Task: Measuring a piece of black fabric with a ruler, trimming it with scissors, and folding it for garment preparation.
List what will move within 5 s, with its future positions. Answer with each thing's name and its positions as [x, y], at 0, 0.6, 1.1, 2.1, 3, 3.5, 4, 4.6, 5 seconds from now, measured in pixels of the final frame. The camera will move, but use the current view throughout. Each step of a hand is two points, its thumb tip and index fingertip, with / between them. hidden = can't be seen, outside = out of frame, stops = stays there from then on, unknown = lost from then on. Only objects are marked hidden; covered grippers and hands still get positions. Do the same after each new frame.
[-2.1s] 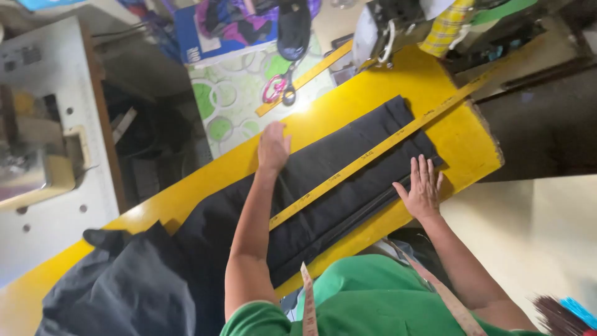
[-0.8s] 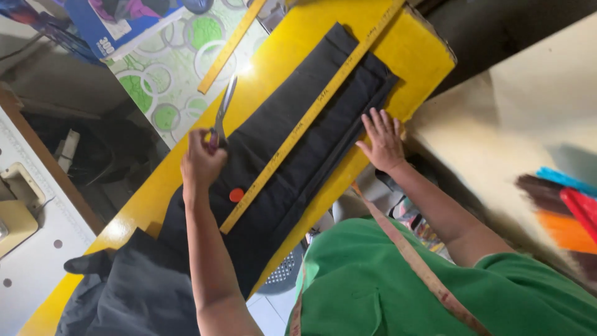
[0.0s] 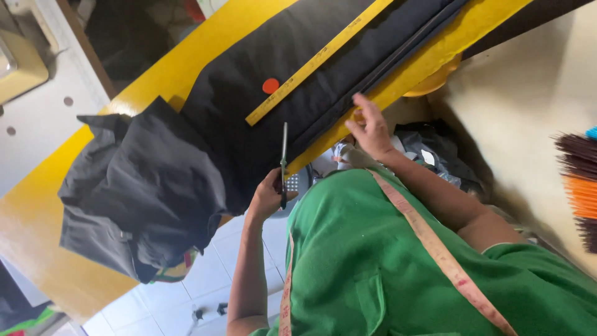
scissors with black and pink handles: [284, 165] [268, 204] [267, 208] [275, 194] [272, 189] [273, 187] [274, 186] [276, 182] [276, 180]
left hand: [300, 195]/[288, 175] [259, 234]/[268, 215] [262, 229]/[268, 217] [270, 216]/[274, 206] [263, 220]/[270, 198] [266, 215]/[272, 196] [267, 215]/[272, 197] [271, 206]/[273, 193] [269, 205]/[271, 193]
right hand: [347, 122]/[355, 96] [380, 73]/[394, 59] [311, 133]/[319, 138] [300, 156]/[302, 151] stops

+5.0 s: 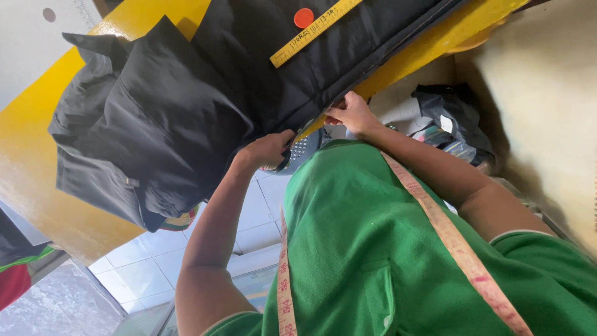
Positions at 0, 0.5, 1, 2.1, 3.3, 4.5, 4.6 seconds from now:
scissors with black and pink handles: [298, 133] [302, 131] [301, 131] [302, 128] [307, 123] stops
left hand: [288, 160]/[290, 148] [293, 157]/[293, 146] [293, 155]/[293, 145] [292, 151]/[295, 142] [294, 150]/[297, 137] stops
right hand: [322, 110]/[329, 101] [320, 113]/[327, 104] [320, 112]/[327, 103] [323, 112]/[330, 102] [338, 98]/[345, 90] [338, 98]/[344, 95] [339, 98]/[343, 96]

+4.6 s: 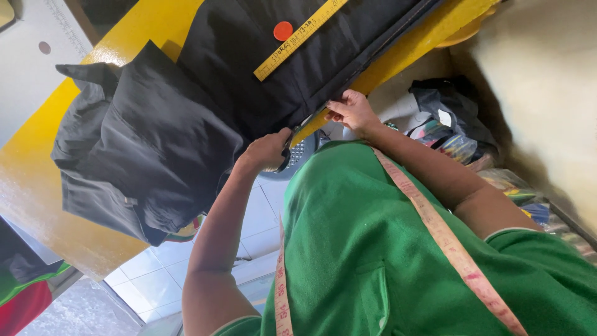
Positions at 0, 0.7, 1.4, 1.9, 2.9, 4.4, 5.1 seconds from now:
scissors with black and pink handles: [297, 130] [298, 129] [304, 123] [302, 123] [310, 117] [316, 111] [320, 106]
left hand: [283, 158]/[287, 144] [286, 154]/[289, 144] [292, 148]/[296, 135] [289, 148]/[295, 134] [298, 143]/[301, 129] [304, 136]/[308, 124] [307, 133]/[311, 120]
right hand: [325, 104]/[330, 102] [324, 105]/[329, 103] [323, 105]/[327, 102] [337, 94]/[340, 96] [337, 94]/[341, 96] [357, 77]/[361, 77] [356, 79]/[361, 79]

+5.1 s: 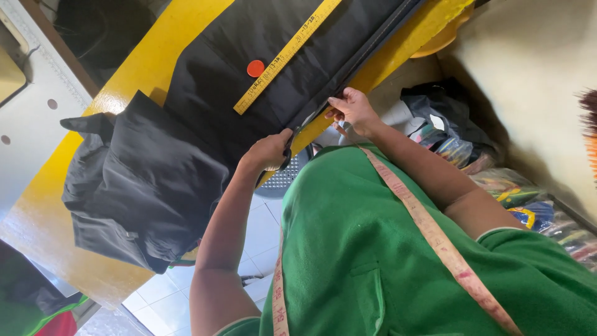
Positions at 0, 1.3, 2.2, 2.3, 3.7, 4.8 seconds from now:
scissors with black and pink handles: [297, 131] [300, 129] [311, 117] [311, 117] [311, 116] [326, 101]
left hand: [287, 156]/[290, 144] [286, 156]/[290, 143] [304, 144]/[304, 131] [303, 144]/[304, 131] [302, 138]/[300, 129] [314, 129]/[315, 116]
right hand: [328, 101]/[333, 101] [330, 102]/[334, 102] [330, 97]/[333, 95] [332, 97]/[334, 95] [345, 84]/[346, 83] [343, 85]/[347, 84]

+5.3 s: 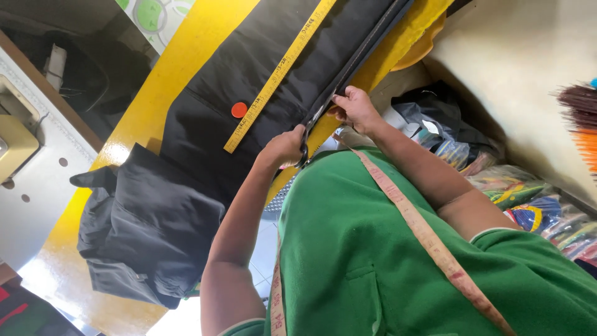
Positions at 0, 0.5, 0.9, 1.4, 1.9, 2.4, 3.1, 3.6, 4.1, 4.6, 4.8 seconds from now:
scissors with black and pink handles: [309, 126] [311, 122] [317, 114] [316, 113] [322, 106] [327, 98] [331, 91] [338, 83] [335, 85] [340, 80] [339, 80]
left hand: [302, 155]/[301, 141] [299, 154]/[300, 138] [303, 149]/[306, 131] [305, 146]/[307, 127] [309, 137]/[311, 122] [314, 132]/[315, 116] [318, 123]/[321, 107] [327, 111]/[327, 97] [327, 113]/[326, 97] [331, 107]/[330, 95] [329, 107]/[329, 96]
right hand: [333, 97]/[334, 96] [332, 97]/[333, 94] [331, 97]/[333, 95] [340, 84]/[342, 82] [340, 85]/[342, 83] [340, 85]/[342, 83] [345, 79]/[348, 76] [355, 64]/[359, 64] [356, 61]/[360, 59] stops

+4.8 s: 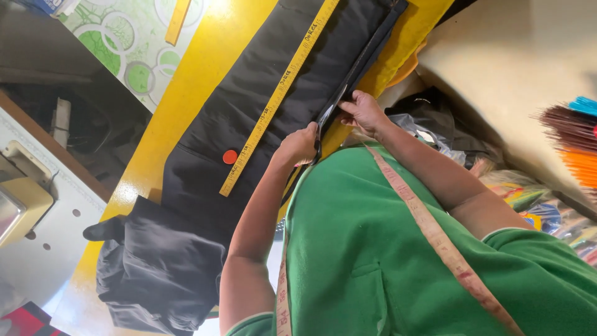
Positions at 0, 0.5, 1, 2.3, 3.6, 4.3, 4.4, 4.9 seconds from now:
scissors with black and pink handles: [320, 124] [325, 118] [324, 118] [331, 107] [341, 92] [345, 82] [345, 82] [352, 72]
left hand: [313, 150]/[312, 138] [319, 145]/[317, 132] [317, 147]/[317, 131] [324, 137]/[323, 120] [332, 127]/[332, 107] [335, 117]/[335, 99] [337, 116]/[337, 98] [343, 108]/[343, 93]
right hand: [335, 103]/[342, 101] [335, 105]/[339, 101] [344, 82]/[349, 80] [354, 67]/[360, 65] [358, 69]/[364, 68] [367, 59]/[370, 53] stops

